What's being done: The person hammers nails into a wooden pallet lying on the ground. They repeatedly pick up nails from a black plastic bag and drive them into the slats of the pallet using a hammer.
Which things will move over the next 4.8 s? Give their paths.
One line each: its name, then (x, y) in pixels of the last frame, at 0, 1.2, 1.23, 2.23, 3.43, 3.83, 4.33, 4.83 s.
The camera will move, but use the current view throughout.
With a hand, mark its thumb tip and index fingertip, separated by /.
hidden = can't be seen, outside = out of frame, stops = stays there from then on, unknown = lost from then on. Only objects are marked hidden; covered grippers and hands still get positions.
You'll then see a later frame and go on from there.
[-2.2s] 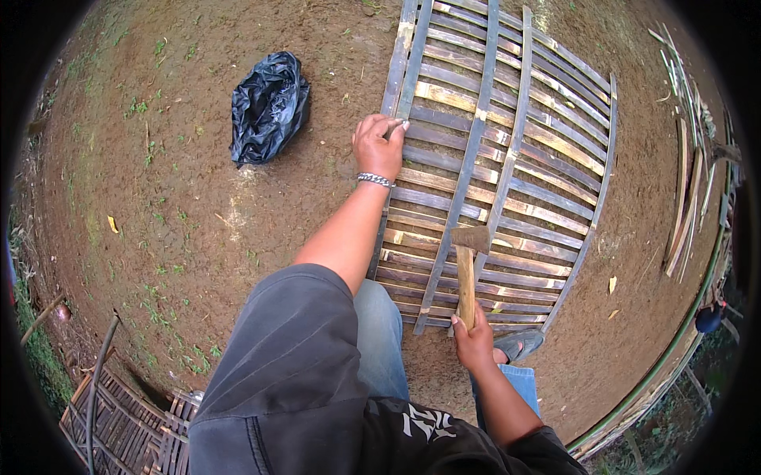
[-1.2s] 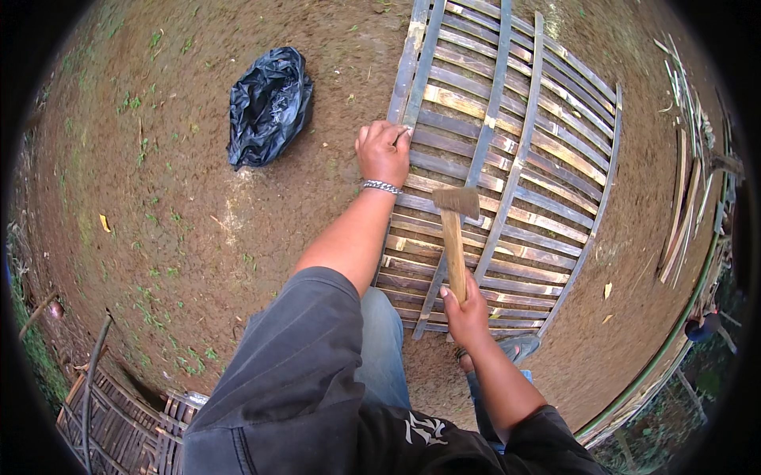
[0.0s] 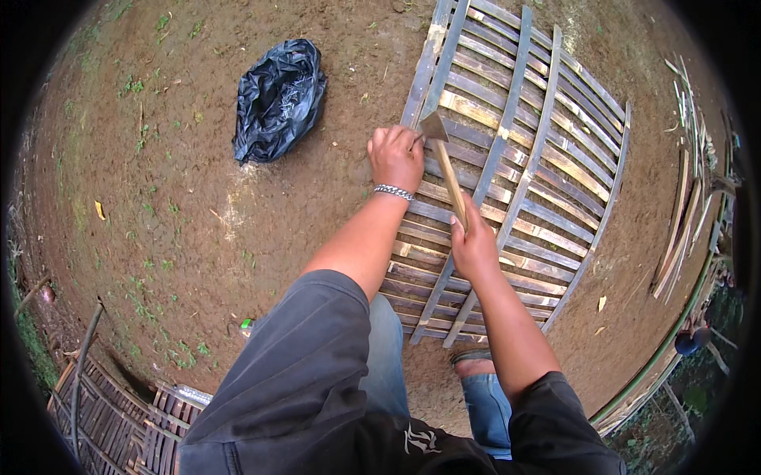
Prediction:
wooden-handled hatchet used as a hammer: (447, 170) (450, 175) (450, 170) (471, 207) (479, 287) (470, 288) stops
small metal nail: hidden hidden hidden hidden (280, 88) (280, 93) (369, 134) (407, 123)
left hand: (419, 141)/(417, 137) (404, 168)/(406, 160) (403, 168)/(405, 160) (360, 142)/(364, 139) (280, 90)/(276, 85) (283, 94)/(277, 95) (362, 122)/(363, 129) (406, 117)/(404, 122)
right hand: (457, 220)/(466, 192) (453, 222)/(465, 197) (451, 222)/(462, 197) (468, 253)/(480, 220) (465, 330)/(479, 310) (457, 333)/(471, 313) (453, 332)/(468, 310) (449, 332)/(462, 314)

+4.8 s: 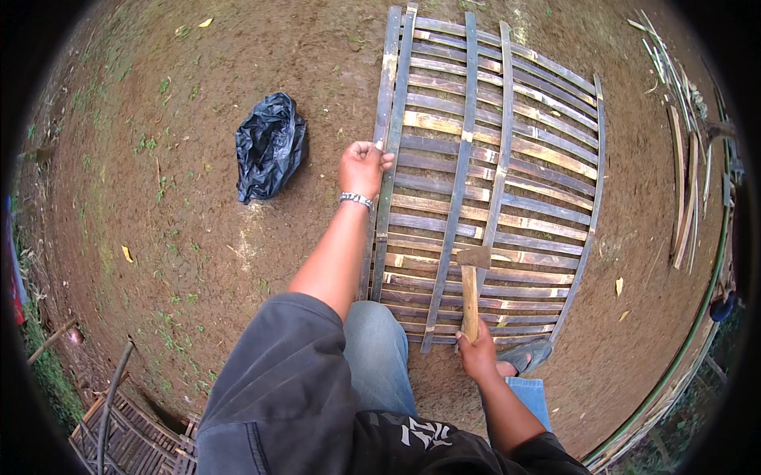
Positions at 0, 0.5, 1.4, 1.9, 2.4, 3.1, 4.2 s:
wooden-handled hatchet used as a hammer: (470, 290) (468, 290) (463, 288) (457, 261) (445, 210) (426, 166) (424, 163)
small metal nail: (380, 147) (383, 143) (394, 138) stops
left hand: (378, 142)/(378, 147) (382, 140)/(379, 137) (394, 140)/(390, 138) stops
right hand: (457, 336)/(469, 318) (455, 334)/(465, 316) (449, 335)/(462, 316) (443, 315)/(455, 296) (444, 265)/(454, 242) (432, 216)/(440, 189) (436, 207)/(443, 180)

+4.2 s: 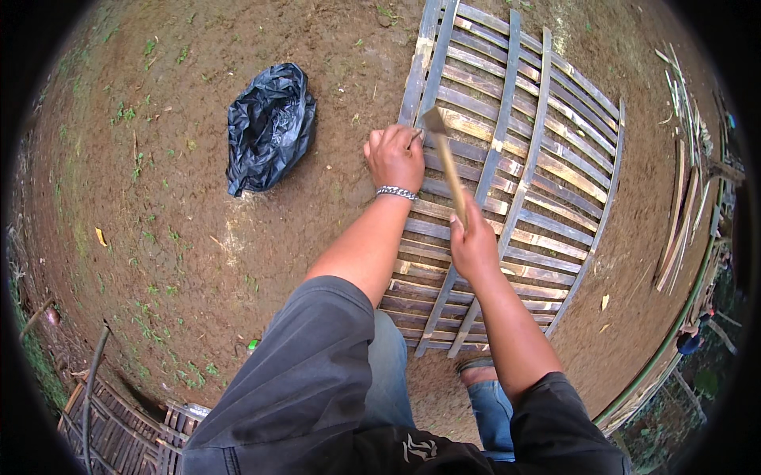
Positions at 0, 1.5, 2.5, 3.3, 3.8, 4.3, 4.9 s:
wooden-handled hatchet used as a hammer: (448, 165) (489, 181) (425, 187) (443, 199) (463, 168) (495, 179) (479, 181)
left hand: (417, 138)/(416, 136) (399, 171)/(393, 157) stops
right hand: (456, 216)/(466, 187) (455, 219)/(473, 191) (401, 219)/(405, 216) (412, 216)/(416, 217) (442, 224)/(456, 200) (465, 218)/(484, 193) (455, 217)/(473, 191)

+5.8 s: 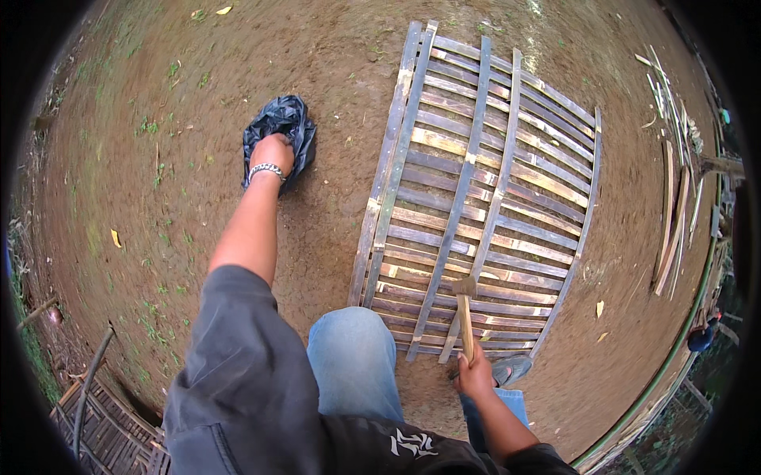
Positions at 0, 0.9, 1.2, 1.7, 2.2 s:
wooden-handled hatchet used as a hammer: (465, 318) (473, 282) (482, 258) stops
small metal nail: hidden (353, 168) (433, 284) (436, 289) (428, 260)
left hand: (286, 143)/(287, 141) (341, 162)/(336, 146) (437, 290)/(433, 269) (440, 293)/(439, 284) (428, 263)/(428, 263)
right hand: (461, 358)/(471, 336) (441, 328)/(451, 318) (441, 300)/(452, 293) (439, 303)/(452, 292) (442, 295)/(454, 288)

